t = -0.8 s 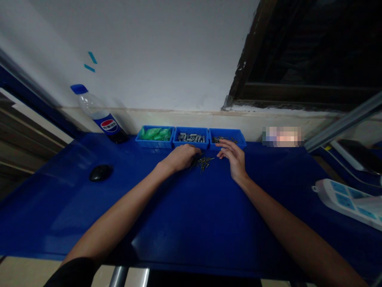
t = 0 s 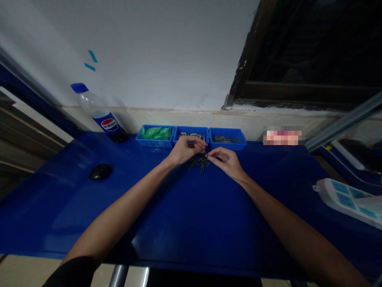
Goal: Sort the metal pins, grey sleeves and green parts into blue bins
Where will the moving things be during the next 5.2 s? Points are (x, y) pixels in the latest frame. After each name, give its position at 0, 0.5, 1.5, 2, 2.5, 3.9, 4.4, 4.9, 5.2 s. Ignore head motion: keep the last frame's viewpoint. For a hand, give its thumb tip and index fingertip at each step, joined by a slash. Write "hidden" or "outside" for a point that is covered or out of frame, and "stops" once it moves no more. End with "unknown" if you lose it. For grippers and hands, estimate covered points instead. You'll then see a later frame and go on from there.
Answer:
left hand: (205, 149)/(206, 146) (202, 151)/(206, 147) (189, 156)/(198, 155) (201, 152)/(205, 149) (201, 157)/(204, 152) (204, 154)/(206, 150) (194, 164)/(196, 160) (178, 167)/(191, 165) (186, 162)/(199, 158)
right hand: (209, 159)/(209, 156) (210, 157)/(211, 153) (219, 150)/(217, 142) (210, 157)/(208, 153) (214, 151)/(212, 151) (212, 155)/(209, 152) (224, 148)/(220, 141) (222, 149)/(218, 144) (222, 148)/(218, 146)

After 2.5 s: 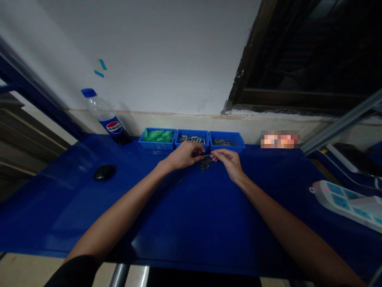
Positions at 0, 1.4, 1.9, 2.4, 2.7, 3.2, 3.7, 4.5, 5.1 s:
left hand: (201, 159)/(204, 154) (204, 156)/(207, 152) (194, 166)/(197, 162) (179, 169)/(191, 167) (187, 164)/(199, 160) (203, 152)/(204, 146) (198, 153)/(200, 153) (192, 159)/(199, 159) (203, 159)/(206, 152)
right hand: (214, 153)/(212, 153) (212, 157)/(209, 154) (223, 150)/(220, 144) (221, 151)/(218, 147) (221, 151)/(217, 148) (210, 160)/(210, 154) (214, 153)/(216, 149) (217, 151)/(217, 144) (211, 157)/(209, 153)

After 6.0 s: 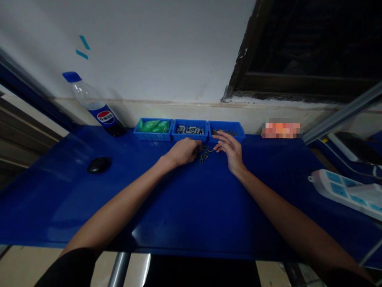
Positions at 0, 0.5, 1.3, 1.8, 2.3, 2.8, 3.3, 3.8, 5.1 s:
left hand: (192, 153)/(200, 152) (193, 149)/(200, 146) (203, 148)/(205, 144) unknown
right hand: (219, 142)/(217, 133) (218, 142)/(216, 135) (208, 150)/(207, 146) (220, 140)/(218, 134) (219, 141)/(216, 138) (218, 142)/(214, 139) (211, 148)/(208, 146) (222, 141)/(219, 133) (208, 151)/(207, 148)

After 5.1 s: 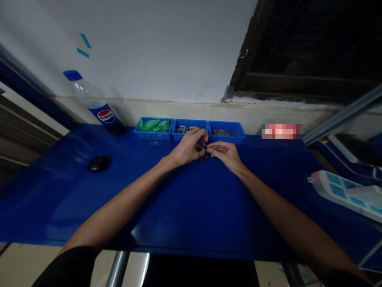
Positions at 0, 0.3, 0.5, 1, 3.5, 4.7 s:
metal pin: (205, 147) (213, 140) hidden hidden hidden hidden
left hand: (205, 149)/(206, 143) (200, 149)/(205, 146) (200, 154)/(211, 156) (197, 152)/(197, 157) (195, 150)/(199, 153) (204, 144)/(205, 140)
right hand: (207, 150)/(207, 148) (214, 144)/(214, 138) (217, 143)/(219, 132) (218, 144)/(217, 135) (220, 142)/(220, 136) (209, 149)/(208, 145)

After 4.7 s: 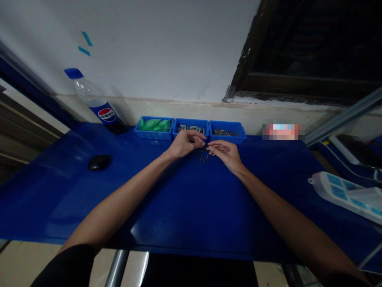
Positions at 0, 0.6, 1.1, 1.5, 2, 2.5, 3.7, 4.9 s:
left hand: (204, 144)/(205, 140) (202, 147)/(204, 144) (195, 156)/(202, 153) (195, 150)/(204, 143) (203, 143)/(205, 142) (204, 144)/(203, 145) (200, 145)/(203, 143) (200, 155)/(202, 158)
right hand: (210, 148)/(209, 145) (213, 144)/(213, 142) (216, 143)/(217, 134) (216, 143)/(217, 137) (212, 146)/(211, 139) (211, 147)/(211, 143) (214, 143)/(213, 139) (220, 142)/(218, 134)

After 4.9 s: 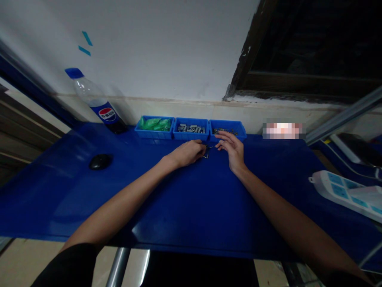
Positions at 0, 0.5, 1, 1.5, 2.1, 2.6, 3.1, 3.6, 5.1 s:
left hand: (200, 154)/(202, 157) (205, 147)/(206, 143) (205, 150)/(210, 146) (201, 150)/(202, 154) (199, 149)/(206, 148) (205, 145)/(209, 137) (208, 148)/(208, 139) (204, 154)/(212, 152) (207, 143)/(207, 140)
right hand: (220, 141)/(219, 133) (213, 145)/(210, 142) (226, 138)/(224, 134) (225, 139)/(224, 134) (224, 139)/(222, 136) (218, 141)/(215, 138) (214, 145)/(212, 143) (223, 140)/(222, 129) (214, 145)/(212, 141)

